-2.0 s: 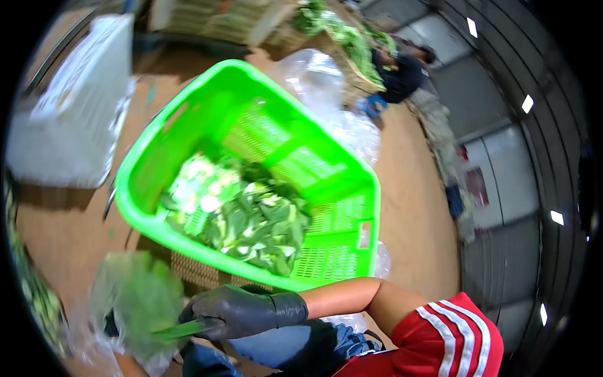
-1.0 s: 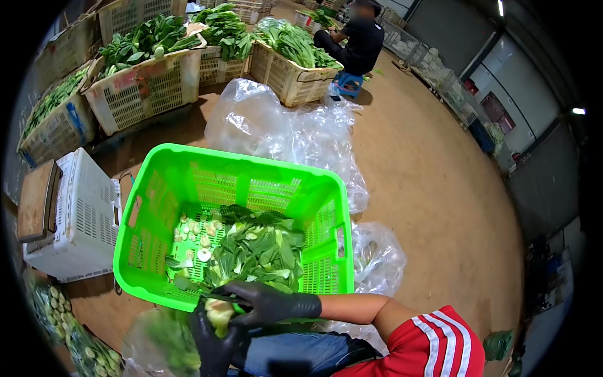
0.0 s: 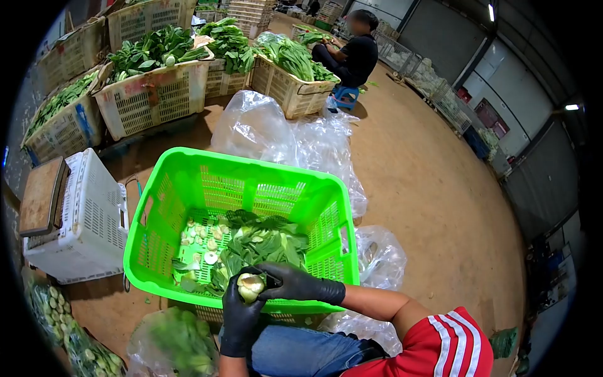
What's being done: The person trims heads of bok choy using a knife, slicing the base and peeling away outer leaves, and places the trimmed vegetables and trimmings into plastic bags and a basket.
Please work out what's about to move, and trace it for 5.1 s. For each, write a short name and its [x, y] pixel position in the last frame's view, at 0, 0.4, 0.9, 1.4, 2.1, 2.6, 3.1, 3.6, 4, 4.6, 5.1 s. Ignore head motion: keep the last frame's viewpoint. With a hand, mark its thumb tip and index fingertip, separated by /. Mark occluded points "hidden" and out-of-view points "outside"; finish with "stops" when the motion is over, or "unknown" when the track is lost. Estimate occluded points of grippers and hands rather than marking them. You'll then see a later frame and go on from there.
kitchen knife: [264, 278] [260, 282] [254, 282] [258, 266] [248, 267] [237, 247] [253, 250] [254, 241] [200, 80] [143, 349] [151, 336]
clear plastic bag of bok choy: [174, 344] [174, 344] [174, 344] [174, 344] [174, 344] [174, 344] [174, 344] [174, 344] [174, 344] [156, 368] [170, 325]
bok choy head: [250, 288] [239, 282] [244, 280] [246, 276] [257, 289] [241, 282] [238, 285] [242, 288] [131, 82] hidden hidden
left hand: [267, 296]/[248, 276] [253, 287]/[233, 274] [255, 288]/[233, 277] [262, 285]/[244, 266] [260, 284]/[251, 271] [241, 277]/[224, 262] [240, 284]/[229, 270] [251, 291]/[226, 273] outside/[131, 368] [182, 365]/[181, 359] [162, 315]/[155, 310]
right hand: [262, 299]/[255, 267] [272, 286]/[271, 277] [261, 277]/[266, 273] [260, 279]/[248, 258] [266, 270]/[249, 256] [237, 272]/[236, 254] [263, 255]/[267, 247] [254, 261]/[244, 250] [183, 63]/[176, 73] [157, 355]/[145, 346] [165, 342]/[161, 335]

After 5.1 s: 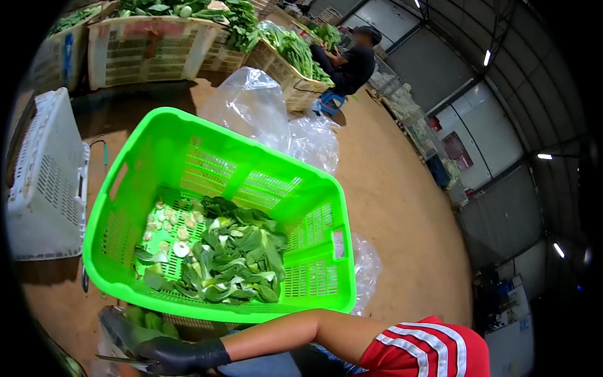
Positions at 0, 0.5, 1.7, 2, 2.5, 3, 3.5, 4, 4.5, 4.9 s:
clear plastic bag of bok choy: [137, 335] [137, 336] [221, 375] stops
bok choy head: hidden hidden [248, 363] [283, 324] [263, 323] [266, 325] [264, 326] [272, 322] stops
left hand: [121, 317]/[112, 310] [122, 323]/[109, 317] [253, 358]/[234, 341] [273, 308]/[257, 291] [250, 309]/[234, 292] [251, 311]/[236, 293] [249, 312]/[232, 295] [259, 309]/[241, 291] [264, 307]/[250, 291] [265, 304]/[249, 290]
right hand: [147, 368]/[140, 359] [144, 363]/[137, 355] [259, 315]/[261, 303] [289, 297]/[292, 291] [286, 310]/[293, 304] [280, 317]/[278, 307] [279, 318]/[275, 310] [280, 321]/[276, 311] [278, 319]/[271, 309] [277, 318]/[271, 309]

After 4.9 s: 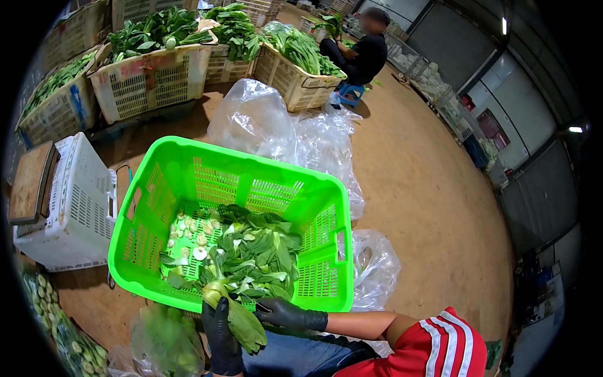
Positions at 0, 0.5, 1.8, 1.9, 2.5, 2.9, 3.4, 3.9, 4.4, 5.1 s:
kitchen knife: hidden [262, 294] [230, 252] [223, 273] [163, 43] [141, 349] [124, 306] [130, 311] [161, 321] [276, 241]
clear plastic bag of bok choy: [165, 341] [165, 341] [165, 341] [165, 341] [165, 341] [151, 372] [141, 357] [144, 353] [164, 353] [164, 353]
bok choy head: [236, 316] [231, 302] [231, 315] [234, 313] hidden hidden hidden hidden hidden hidden
bok choy head: hidden hidden hidden hidden hidden hidden hidden [155, 335] outside [244, 308]
left hand: [224, 302]/[218, 289] [240, 301]/[223, 288] [206, 293]/[224, 284] [213, 295]/[232, 287] outside [178, 363]/[172, 355] [150, 345]/[152, 339] [170, 317]/[159, 312] outside/[120, 365] [256, 312]/[226, 291]
right hand: [255, 315]/[255, 307] [267, 293]/[271, 286] [233, 280]/[227, 262] [232, 297]/[222, 275] [139, 59]/[135, 72] [156, 361]/[137, 345] [147, 329]/[141, 324] [148, 334]/[147, 330] [177, 341]/[177, 335] [274, 257]/[274, 255]

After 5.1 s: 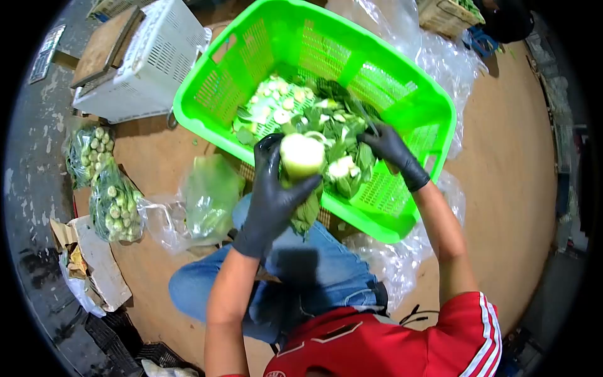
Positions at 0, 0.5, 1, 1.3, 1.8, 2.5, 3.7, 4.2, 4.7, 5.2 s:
kitchen knife: [369, 123] [329, 99] [357, 24] outside [191, 221] [194, 196] [339, 120] [347, 77] hidden hidden
clear plastic bag of bok choy: [198, 203] [198, 203] [198, 203] [198, 203] [172, 222] [178, 214] [192, 207] stops
bok choy head: [302, 172] [310, 177] [329, 45] hidden hidden hidden hidden hidden hidden hidden
bok choy head: hidden hidden hidden hidden hidden [183, 217] [294, 163] [285, 186] [279, 175] [263, 148]
left hand: [313, 183]/[292, 144] [279, 130]/[304, 125] [132, 225]/[141, 209] [144, 240]/[150, 234] [193, 223]/[194, 212] [181, 222]/[169, 207] [314, 168]/[281, 124] [265, 135]/[293, 130] [259, 143]/[279, 132] [218, 137]/[234, 128]
right hand: [360, 138]/[360, 138] [322, 119]/[320, 118] [323, 0]/[323, 2] outside [207, 230]/[184, 208] [202, 204]/[196, 195] [325, 154]/[326, 116] [335, 105]/[335, 97] [306, 182]/[282, 143] [360, 122]/[354, 103]

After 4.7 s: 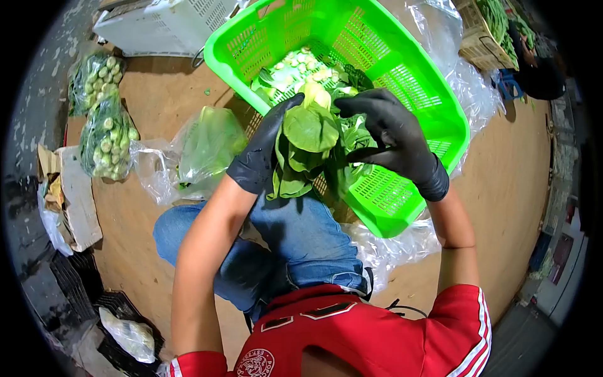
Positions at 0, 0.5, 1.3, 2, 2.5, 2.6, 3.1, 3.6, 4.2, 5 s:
kitchen knife: hidden hidden [332, 73] [385, 113] outside [217, 77] [197, 166] [206, 122] [205, 148] [382, 85]
clear plastic bag of bok choy: [193, 154] [193, 154] [193, 154] [193, 154] [193, 154] [192, 159] [213, 156] [209, 160] [194, 157] [194, 157]
bok choy head: [307, 139] [297, 109] [332, 145] [393, 186] hidden hidden hidden hidden hidden hidden
bok choy head: hidden hidden hidden hidden hidden hidden [198, 166] [208, 166] [172, 145] [369, 149]
left hand: [299, 102]/[319, 98] [256, 84]/[272, 81] [324, 118]/[313, 96] [307, 81]/[299, 45] [139, 178]/[141, 172] [159, 184]/[163, 179] [202, 177]/[204, 172] [202, 160]/[204, 153] [189, 158]/[167, 123] [368, 123]/[368, 94]
right hand: [350, 150]/[343, 105] [399, 114]/[399, 96] [331, 111]/[320, 95] [388, 162]/[373, 142] outside [213, 102]/[218, 74] [209, 172]/[197, 160] [210, 145]/[202, 138] [226, 137]/[230, 125] [373, 119]/[365, 105]

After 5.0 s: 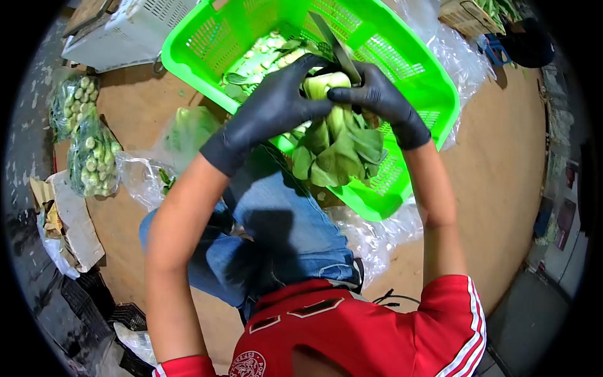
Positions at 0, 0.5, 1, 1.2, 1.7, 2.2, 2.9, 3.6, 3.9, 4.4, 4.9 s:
kitchen knife: [341, 55] [367, 75] hidden outside [168, 195] [142, 140] [292, 46] [351, 85] [332, 65] [375, 55] [393, 56]
clear plastic bag of bok choy: [174, 156] [174, 156] [174, 156] [191, 162] [171, 175] [156, 168] [165, 163] stops
bok choy head: [334, 130] [346, 103] hidden hidden hidden hidden hidden hidden hidden hidden hidden
bok choy head: hidden hidden hidden hidden [161, 174] [130, 198] [231, 111] [284, 137] [311, 131] [352, 114] [356, 95]
left hand: [328, 100]/[326, 67] [211, 63]/[209, 44] [142, 171]/[147, 171] [165, 190]/[165, 191] [172, 179]/[169, 176] [124, 200]/[126, 192] [251, 110]/[234, 72] [304, 129]/[286, 97] [323, 119]/[314, 87] [303, 87]/[295, 59] [161, 126]/[160, 106]
right hand: [333, 94]/[326, 80] [359, 96]/[347, 86] unknown

